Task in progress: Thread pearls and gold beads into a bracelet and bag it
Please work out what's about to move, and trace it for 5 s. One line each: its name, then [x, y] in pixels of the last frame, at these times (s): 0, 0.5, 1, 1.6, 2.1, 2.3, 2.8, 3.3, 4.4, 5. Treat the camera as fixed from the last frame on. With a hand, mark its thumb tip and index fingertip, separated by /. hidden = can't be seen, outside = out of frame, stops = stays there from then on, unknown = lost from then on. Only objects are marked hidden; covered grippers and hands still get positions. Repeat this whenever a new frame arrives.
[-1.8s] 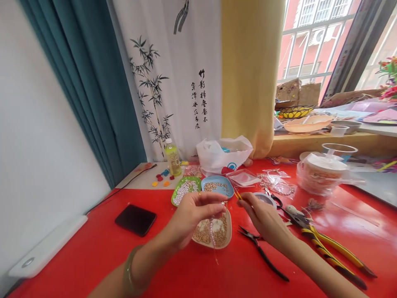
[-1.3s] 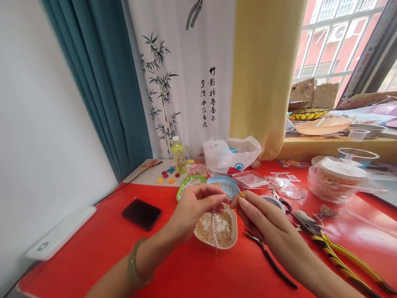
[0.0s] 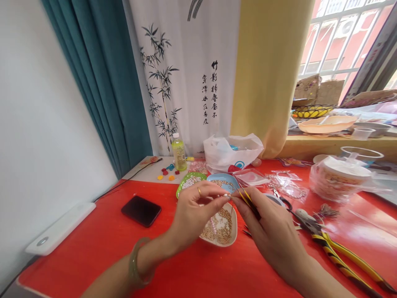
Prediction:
pearl and gold bead strand: [214, 223] [219, 229] [211, 225] [226, 219] [225, 231] [223, 222] [216, 225] [216, 226] [211, 214] [212, 220]
yellow tweezers: [249, 204] [249, 220] [253, 208] [254, 206] [255, 205] [251, 202] [253, 227] [252, 253] [256, 215] [252, 220]
left hand: [230, 198]/[230, 197] [230, 202]/[231, 199] [226, 195]/[226, 195] [227, 203]/[234, 191] [228, 204]/[233, 202] [228, 200]/[232, 199] [227, 203]/[235, 199] [230, 207]/[233, 202] [226, 203]/[225, 194] [227, 206]/[231, 202]
right hand: [237, 198]/[239, 209] [229, 195]/[239, 213] [249, 186]/[235, 200] [233, 201]/[234, 210] [234, 201]/[235, 211] [233, 197]/[235, 208] [230, 196]/[234, 209] [230, 201]/[234, 216] [234, 207]/[233, 220] [229, 204]/[244, 233]

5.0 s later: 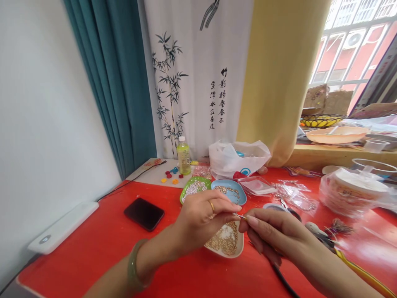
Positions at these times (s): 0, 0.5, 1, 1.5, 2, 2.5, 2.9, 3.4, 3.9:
pearl and gold bead strand: [223, 230] [224, 231] [217, 239] [213, 248] [215, 235] [224, 239] [228, 244] [229, 243] [229, 248]
yellow tweezers: [267, 233] [268, 235] [265, 231] [256, 228] [255, 221] [267, 219] [268, 223] [271, 230] [275, 230]
left hand: [240, 217]/[244, 212] [242, 219]/[247, 216] [248, 224]/[242, 216] [251, 232]/[241, 219] [243, 220]/[238, 211] [244, 228]/[247, 214] [246, 230]/[237, 217] [245, 233]/[241, 225] [252, 233]/[240, 224]
right hand: [242, 214]/[257, 246] [243, 217]/[251, 243] [244, 218]/[251, 242] [255, 228]/[243, 222] [254, 220]/[240, 219] [242, 215]/[233, 213] [242, 220]/[240, 228] [246, 225]/[246, 236] [251, 224]/[250, 237]

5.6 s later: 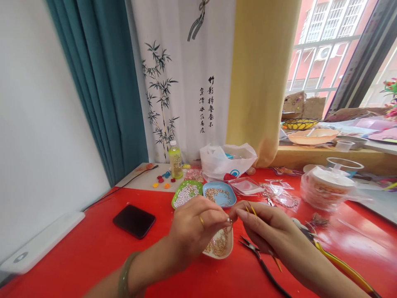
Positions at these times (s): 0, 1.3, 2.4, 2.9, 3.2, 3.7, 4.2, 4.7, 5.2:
pearl and gold bead strand: [223, 237] [223, 233] [222, 236] [221, 240] [221, 242] [223, 241] [212, 235] [213, 239] [213, 231]
yellow tweezers: [263, 233] [256, 256] [257, 256] [252, 245] [251, 240] [251, 234] [271, 236] [264, 238] [249, 222]
left hand: [228, 223]/[231, 221] [222, 216]/[226, 217] [226, 217]/[226, 215] [229, 221]/[228, 218] [228, 223]/[229, 220] [230, 220]/[228, 217] [224, 215]/[229, 211] [227, 218]/[234, 214] [222, 214]/[229, 211]
right hand: [235, 209]/[239, 228] [230, 216]/[233, 245] [230, 217]/[235, 246] [234, 218]/[246, 254] [235, 229]/[249, 261] [238, 231]/[241, 249] [238, 210]/[230, 209] [231, 216]/[231, 227] [234, 213]/[235, 223]

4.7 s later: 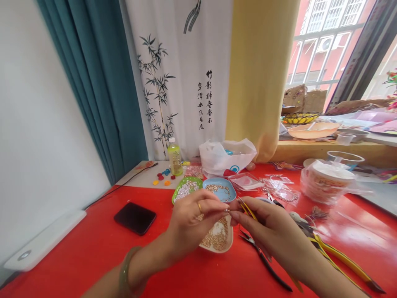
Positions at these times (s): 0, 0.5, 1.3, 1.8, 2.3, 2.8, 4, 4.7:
pearl and gold bead strand: [212, 234] [213, 226] [207, 215] [231, 187] [228, 183] [231, 192] [216, 223] [221, 224]
yellow tweezers: [264, 232] [248, 216] [266, 212] [296, 204] [292, 202] [290, 204] [236, 211] [241, 206]
left hand: [226, 213]/[233, 209] [222, 209]/[228, 206] [221, 202]/[229, 219] [209, 194]/[211, 196] [199, 186]/[203, 183] [201, 185]/[199, 186] [224, 209]/[221, 207] [226, 215]/[229, 202]
right hand: [231, 210]/[230, 222] [233, 208]/[234, 218] [238, 192]/[237, 195] [266, 169]/[265, 169] [262, 170]/[264, 175] [260, 173]/[262, 177] [220, 209]/[218, 211] [222, 204]/[221, 209]

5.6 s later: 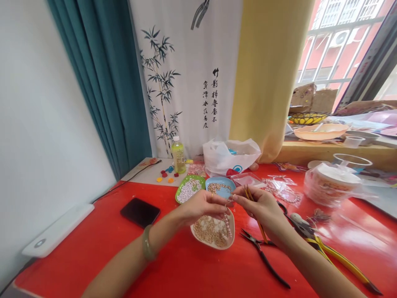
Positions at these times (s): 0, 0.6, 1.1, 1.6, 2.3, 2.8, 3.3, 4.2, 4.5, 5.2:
pearl and gold bead strand: [227, 224] [235, 200] [242, 188] [225, 214] [228, 233] [230, 232] [209, 215] [197, 205] [200, 211] [206, 216]
yellow tweezers: [256, 214] [275, 204] [298, 192] [258, 206] [250, 221] [250, 221] [248, 204] [271, 228] stops
left hand: [229, 210]/[232, 208] [225, 215]/[226, 214] [210, 202]/[211, 204] [224, 204]/[222, 202] [221, 195]/[220, 193] [228, 207]/[228, 206] [217, 198]/[217, 200] [206, 185]/[205, 188] [208, 189]/[209, 191] [215, 196]/[216, 198]
right hand: [231, 194]/[233, 197] [261, 177]/[260, 179] [293, 160]/[296, 164] [230, 194]/[233, 203] [221, 207]/[222, 212] [226, 200]/[228, 204] [236, 199]/[236, 202] unknown

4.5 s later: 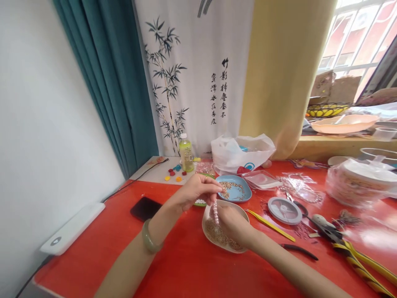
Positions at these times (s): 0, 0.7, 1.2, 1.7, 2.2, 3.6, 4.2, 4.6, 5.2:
pearl and gold bead strand: [215, 213] [224, 219] [223, 223] [219, 216] [218, 217] [219, 217] [221, 219] [223, 216] [226, 219]
left hand: [224, 189]/[224, 192] [232, 197]/[233, 200] [233, 196]/[232, 198] [229, 191]/[227, 192] [229, 192]/[229, 196] [232, 196]/[233, 196] [235, 197]/[237, 198] [234, 193]/[236, 195] [234, 191]/[239, 194]

